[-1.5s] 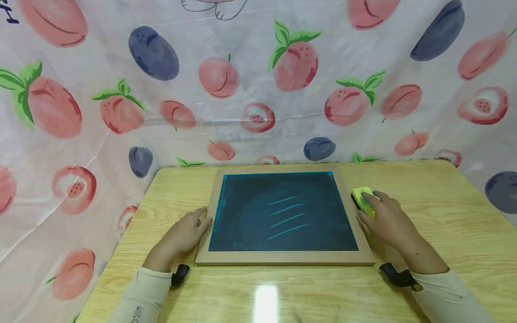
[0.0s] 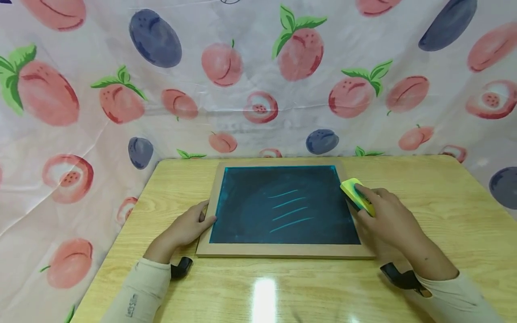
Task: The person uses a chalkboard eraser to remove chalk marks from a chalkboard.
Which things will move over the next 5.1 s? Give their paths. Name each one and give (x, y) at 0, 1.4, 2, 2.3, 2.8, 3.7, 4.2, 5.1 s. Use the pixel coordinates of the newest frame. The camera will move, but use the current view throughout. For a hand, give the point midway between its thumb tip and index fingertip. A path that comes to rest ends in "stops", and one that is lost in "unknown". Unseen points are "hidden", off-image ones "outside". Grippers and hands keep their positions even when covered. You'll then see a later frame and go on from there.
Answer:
yellow chalkboard eraser: (359, 197) (333, 215) (324, 219) (311, 226) (302, 234) (327, 215) (326, 215) (301, 232)
right hand: (359, 198) (334, 222) (323, 224) (313, 232) (304, 240) (327, 221) (326, 221) (303, 239)

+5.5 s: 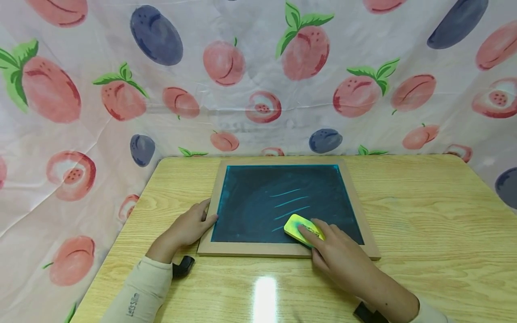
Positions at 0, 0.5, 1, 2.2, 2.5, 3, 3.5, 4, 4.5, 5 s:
yellow chalkboard eraser: (304, 231) (318, 219) (326, 216) (296, 227) (283, 231) (280, 231) (304, 224) (321, 215) (329, 209) (331, 205)
right hand: (306, 238) (318, 227) (327, 222) (297, 235) (285, 239) (284, 240) (306, 232) (322, 222) (329, 216) (331, 210)

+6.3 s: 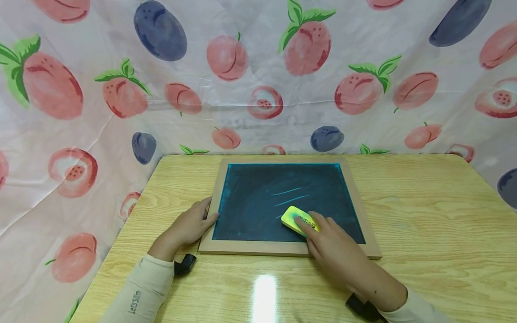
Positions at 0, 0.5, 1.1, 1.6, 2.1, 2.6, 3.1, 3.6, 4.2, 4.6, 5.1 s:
yellow chalkboard eraser: (301, 222) (325, 204) (337, 202) (334, 204) (315, 210) (292, 217) (272, 229) (280, 224) (313, 205) (332, 194) (334, 191)
right hand: (301, 229) (325, 211) (337, 205) (334, 209) (316, 217) (294, 226) (274, 237) (280, 233) (313, 213) (331, 200) (334, 195)

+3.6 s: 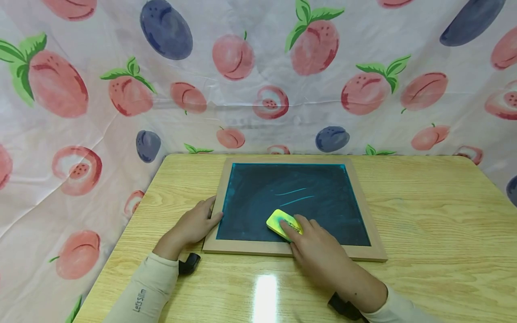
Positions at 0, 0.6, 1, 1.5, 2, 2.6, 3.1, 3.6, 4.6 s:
yellow chalkboard eraser: (285, 225) (318, 206) (338, 195) (339, 192) (315, 200) (289, 222) (291, 215) (319, 196) (319, 196)
right hand: (286, 233) (318, 214) (337, 201) (339, 196) (316, 206) (292, 229) (295, 224) (319, 205) (318, 205)

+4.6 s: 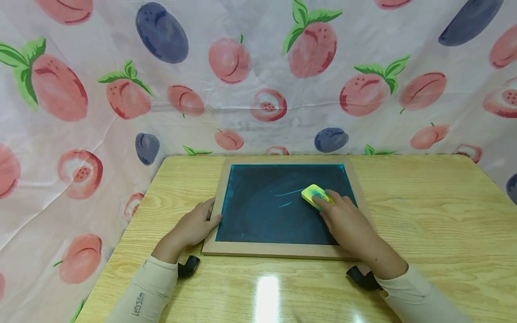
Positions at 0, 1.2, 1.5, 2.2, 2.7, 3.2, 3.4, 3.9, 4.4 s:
yellow chalkboard eraser: (317, 198) (273, 220) (272, 220) (285, 209) (303, 197) (319, 190) (324, 187) (325, 186) (306, 194)
right hand: (316, 206) (275, 229) (273, 230) (287, 218) (304, 205) (318, 197) (323, 194) (326, 191) (309, 201)

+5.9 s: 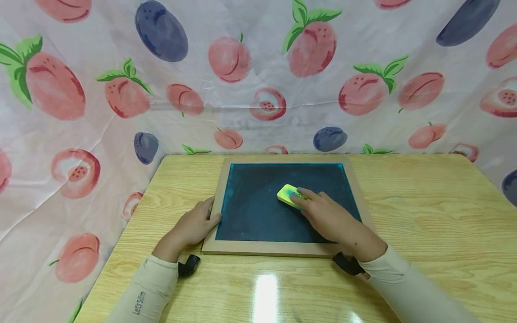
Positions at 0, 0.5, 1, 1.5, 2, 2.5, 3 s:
yellow chalkboard eraser: (293, 197) (318, 187) (318, 187) (296, 191) (262, 209) (284, 201) (329, 199)
right hand: (297, 205) (318, 193) (318, 193) (297, 199) (266, 216) (286, 210) (328, 207)

